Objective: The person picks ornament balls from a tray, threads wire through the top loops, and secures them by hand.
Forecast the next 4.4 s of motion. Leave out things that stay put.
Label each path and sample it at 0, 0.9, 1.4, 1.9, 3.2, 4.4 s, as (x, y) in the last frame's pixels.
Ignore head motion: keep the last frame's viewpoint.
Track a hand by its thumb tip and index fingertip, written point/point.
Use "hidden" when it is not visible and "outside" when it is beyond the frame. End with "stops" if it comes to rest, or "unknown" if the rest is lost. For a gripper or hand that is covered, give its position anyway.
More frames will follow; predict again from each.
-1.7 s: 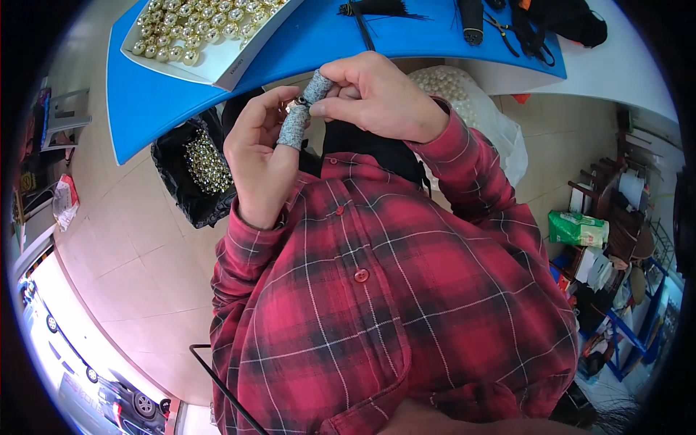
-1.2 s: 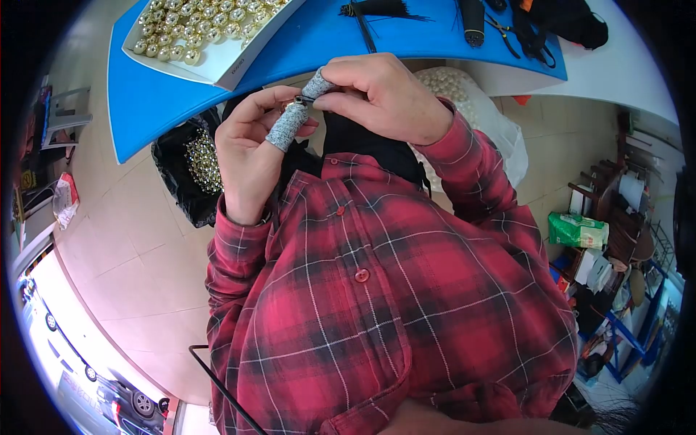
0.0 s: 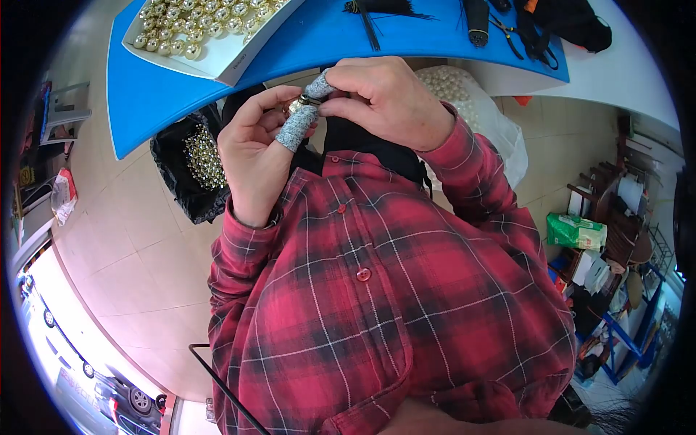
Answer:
thin black wire: (311, 100) (306, 100) (308, 102) (306, 94) (308, 92) (294, 104)
left hand: (306, 120)/(297, 90) (304, 119)/(297, 91) (305, 119)/(297, 94) (301, 116)/(292, 94) (299, 120)/(281, 96) (291, 121)/(280, 92)
right hand: (329, 106)/(330, 96) (332, 102)/(333, 98) (336, 94)/(337, 92) (332, 86)/(330, 80) (307, 108)/(309, 103) (317, 102)/(321, 101)

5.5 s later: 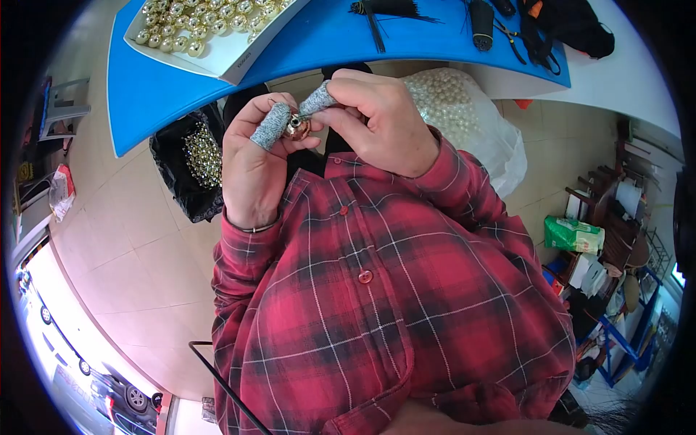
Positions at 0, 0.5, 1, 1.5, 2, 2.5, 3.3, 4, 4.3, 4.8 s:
thin black wire: (298, 114) (292, 115) (286, 114) (288, 110) (290, 106) (307, 123) (306, 116) (306, 107) (309, 95) (309, 109)
left hand: (278, 111)/(288, 99) (291, 130)/(295, 111) (286, 130)/(283, 107) (286, 125)/(279, 108) (277, 119)/(280, 99) (288, 127)/(283, 104) (297, 138)/(292, 108) (303, 135)/(295, 104) (307, 136)/(296, 102) (304, 131)/(295, 103)
right hand: (325, 113)/(326, 112) (324, 115)/(328, 112) (320, 113)/(323, 112) (321, 122)/(328, 126) (322, 117)/(328, 112) (319, 125)/(328, 110) (317, 123)/(322, 110) (313, 111)/(322, 105) (315, 105)/(324, 105) (314, 102)/(318, 113)

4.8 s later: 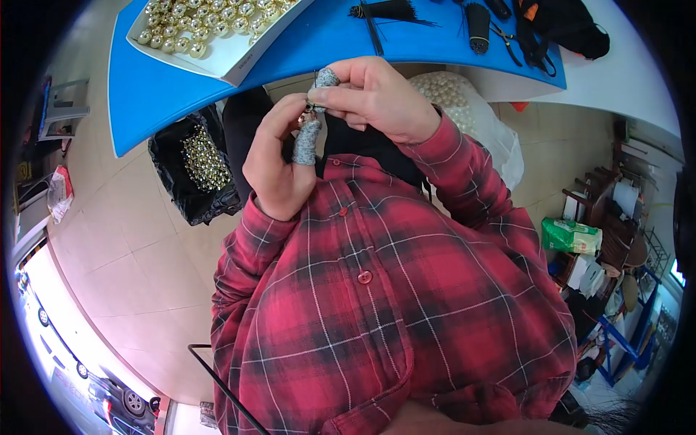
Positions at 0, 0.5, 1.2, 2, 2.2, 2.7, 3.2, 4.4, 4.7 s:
left hand: (307, 128)/(299, 100) (306, 129)/(291, 97) (308, 131)/(296, 100) (303, 131)/(285, 99) (302, 129)/(286, 99) (307, 129)/(290, 97) (306, 129)/(292, 98) (306, 137)/(308, 112) (304, 135)/(304, 108)
right hand: (317, 100)/(320, 110) (332, 106)/(336, 91) (326, 104)/(333, 98) (331, 100)/(325, 101) (332, 120)/(327, 106) (328, 113)/(335, 105) (325, 97)/(336, 97) (325, 95)/(326, 101) (331, 90)/(324, 93)

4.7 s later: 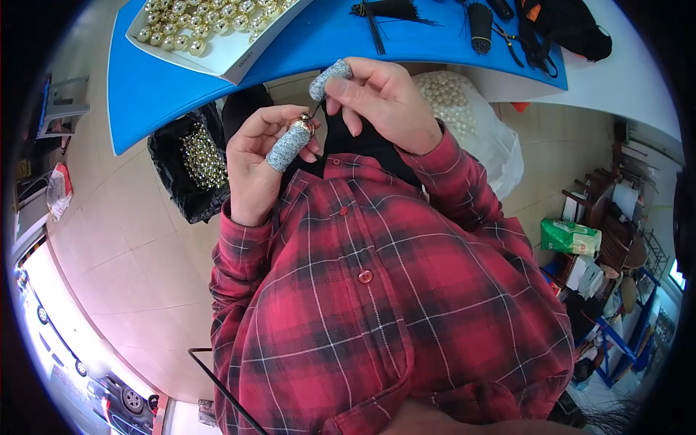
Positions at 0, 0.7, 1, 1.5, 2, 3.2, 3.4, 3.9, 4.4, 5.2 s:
gold ornament ball: (303, 126) (297, 132) (299, 133) (227, 166) hidden hidden hidden hidden hidden hidden
thin black wire: (316, 109) (309, 117) (307, 123) hidden hidden hidden hidden hidden hidden hidden
gold ornament ball: hidden hidden hidden hidden hidden hidden (230, 30) (275, 71) (289, 83) (298, 100)
thin black wire: hidden hidden hidden hidden hidden hidden hidden (429, 15) (305, 61) (293, 84)
left hand: (304, 135)/(304, 108) (298, 140)/(292, 110) (300, 143)/(295, 115) (217, 167)/(219, 157) (185, 183)/(183, 180) (244, 37)/(252, 29) (228, 39)/(231, 20) (266, 79)/(270, 54) (275, 91)/(281, 64) (284, 106)/(291, 81)
right hand: (332, 90)/(324, 93) (319, 102)/(323, 110) (317, 109)/(315, 114) (315, 111)/(310, 112) (326, 104)/(321, 105) (394, 33)/(397, 20) (390, 30)/(392, 19) (401, 23)/(399, 19) (353, 79)/(362, 78) (337, 97)/(344, 94)

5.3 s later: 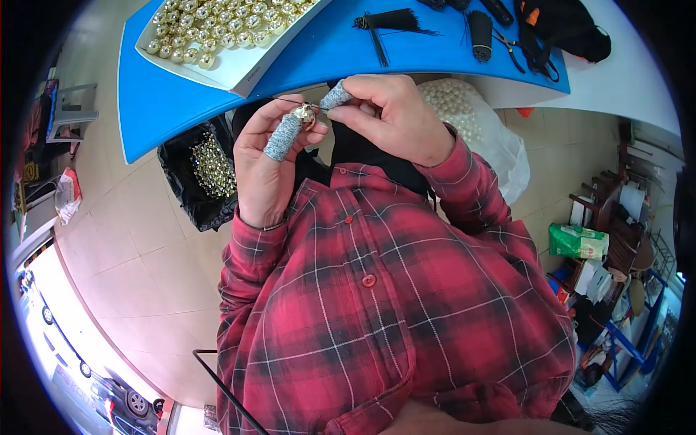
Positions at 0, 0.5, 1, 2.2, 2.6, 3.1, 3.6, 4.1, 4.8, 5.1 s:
thin black wire: (300, 102) (309, 108) (310, 108) (306, 105) (321, 115) (317, 113) (313, 111) (314, 120) stops
left hand: (290, 123)/(298, 97) (290, 123)/(295, 101) (293, 124)/(295, 101) (301, 123)/(291, 102) (302, 132)/(303, 101) (304, 136)/(312, 105) (307, 137)/(307, 106) (312, 137)/(308, 110) (309, 135)/(299, 110) (311, 136)/(300, 111)
right hand: (341, 112)/(347, 113) (341, 96)/(351, 121) (336, 115)/(332, 117) (326, 116)/(324, 121) (320, 105)/(328, 121) (319, 116)/(327, 126) (324, 117)/(328, 125) (330, 124)/(327, 122) (341, 120)/(339, 105) (338, 116)/(340, 106)

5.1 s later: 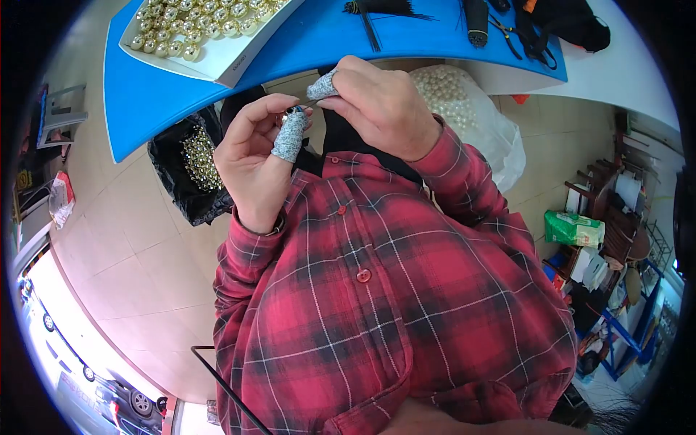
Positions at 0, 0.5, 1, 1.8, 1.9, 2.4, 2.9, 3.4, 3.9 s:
gold ornament ball: (295, 116) (294, 117) (286, 120) (284, 123) (285, 123) (297, 130) (297, 135) (292, 134) (298, 141)
thin black wire: (307, 104) (308, 104) (314, 101) (293, 112) (292, 113) (298, 114) (293, 110) (289, 116) (283, 114)
left hand: (299, 124)/(287, 97) (302, 125)/(288, 100) (300, 127)/(280, 104) (298, 130)/(281, 103) (301, 131)/(284, 102) (285, 121)/(288, 96) (282, 117)/(301, 100) (275, 115)/(285, 103) (287, 127)/(294, 112)
right hand: (328, 102)/(330, 91) (330, 100)/(330, 93) (319, 116)/(319, 110) (315, 110)/(317, 107) (317, 108)/(317, 107) (324, 112)/(328, 111) (323, 116)/(331, 117) (320, 117)/(322, 115) (316, 122)/(321, 117)

